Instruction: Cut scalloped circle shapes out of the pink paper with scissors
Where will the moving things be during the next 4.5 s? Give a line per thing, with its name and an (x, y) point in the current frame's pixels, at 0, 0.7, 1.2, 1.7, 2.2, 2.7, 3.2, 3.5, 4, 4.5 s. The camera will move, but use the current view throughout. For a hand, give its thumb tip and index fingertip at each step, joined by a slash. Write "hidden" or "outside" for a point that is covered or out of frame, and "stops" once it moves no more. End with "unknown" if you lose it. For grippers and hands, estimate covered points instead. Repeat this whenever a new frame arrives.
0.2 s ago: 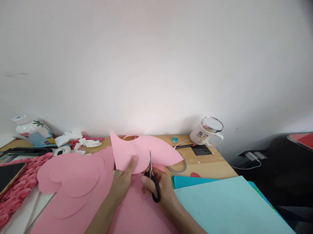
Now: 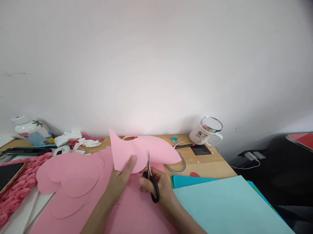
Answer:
left hand: (137, 158)/(134, 152) (135, 157)/(133, 152) (137, 158)/(133, 153) (136, 158)/(133, 153) (136, 158)/(134, 154) (145, 164)/(143, 167) (140, 161)/(137, 154) (141, 162)/(138, 156) stops
right hand: (139, 180)/(140, 176) (140, 182)/(144, 180) (140, 181)/(145, 181) (139, 180)/(145, 182) (139, 178)/(145, 184) (140, 178)/(144, 185) (139, 180)/(142, 179) (138, 180)/(143, 182) (138, 180)/(143, 184) (139, 180)/(144, 184)

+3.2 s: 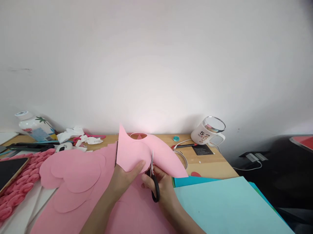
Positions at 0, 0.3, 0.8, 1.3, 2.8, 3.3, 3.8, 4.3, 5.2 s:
pink paper sheet with curved cutouts: (147, 151) (147, 151) (146, 152) (146, 152) (176, 177) (159, 160) (148, 149) (146, 150) (145, 150)
black-handled scissors: (153, 175) (153, 176) (152, 176) (152, 176) (179, 226) (150, 216) (146, 179) (145, 182) (152, 176)
left hand: (142, 159)/(138, 152) (143, 160)/(140, 154) (141, 159)/(139, 153) (141, 159)/(141, 153) (147, 161)/(147, 163) (139, 151)/(134, 153) (131, 149)/(129, 148) (128, 152)/(130, 145) (136, 161)/(137, 164)
right hand: (141, 178)/(144, 177) (139, 177)/(145, 179) (140, 177)/(144, 181) (141, 177)/(146, 182) outside outside/(125, 233) (142, 181)/(138, 178) (136, 187)/(136, 186) (142, 182)/(144, 183)

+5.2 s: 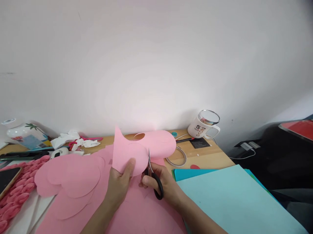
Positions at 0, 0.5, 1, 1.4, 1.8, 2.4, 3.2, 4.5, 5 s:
left hand: (135, 160)/(136, 163) (135, 160)/(135, 156) (135, 161)/(134, 162) (134, 160)/(136, 159) (134, 160)/(136, 156) (134, 160)/(136, 158) (133, 160)/(136, 160) (137, 159)/(136, 157) (138, 162)/(137, 152)

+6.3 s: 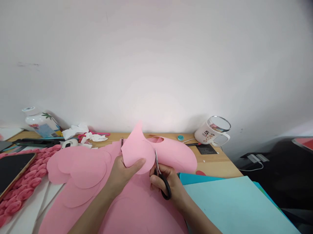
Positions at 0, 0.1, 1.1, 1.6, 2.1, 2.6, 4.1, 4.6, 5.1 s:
left hand: (146, 159)/(144, 156) (146, 158)/(144, 158) (149, 166)/(144, 170) (148, 165)/(146, 165) (149, 164)/(146, 167) (147, 165)/(144, 167) (145, 162)/(140, 169) (146, 163)/(139, 173) (145, 163)/(139, 173)
right hand: (148, 177)/(154, 182) (147, 177)/(154, 183) (149, 180)/(153, 178) (149, 182)/(151, 177) (148, 180)/(153, 181) (148, 179)/(153, 184) (148, 182)/(155, 178) stops

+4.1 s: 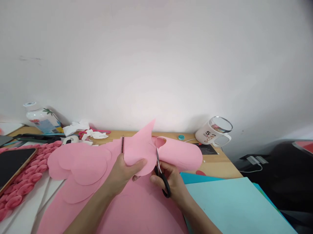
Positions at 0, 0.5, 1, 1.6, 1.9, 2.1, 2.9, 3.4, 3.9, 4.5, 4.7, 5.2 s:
pink paper sheet with curved cutouts: (156, 153) (156, 153) (155, 153) (153, 153) (152, 152) (152, 152) (151, 152) (150, 151) stops
right hand: (149, 180)/(155, 177) (148, 182)/(152, 175) (147, 182)/(152, 176) (147, 186)/(154, 178) (148, 185)/(155, 178) (148, 185)/(155, 178) (147, 187)/(156, 178) (148, 185)/(156, 178) (149, 183)/(156, 179) (148, 181)/(155, 180) stops

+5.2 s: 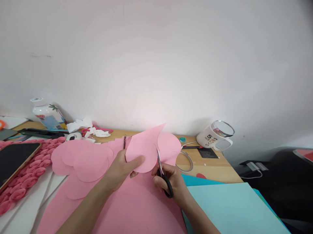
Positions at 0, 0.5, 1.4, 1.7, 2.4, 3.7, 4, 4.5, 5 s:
left hand: (146, 157)/(140, 165) (148, 154)/(151, 164) (152, 164)/(146, 175) (151, 165)/(146, 175) (150, 164)/(145, 175) (152, 167)/(146, 182) (152, 167)/(145, 181) stops

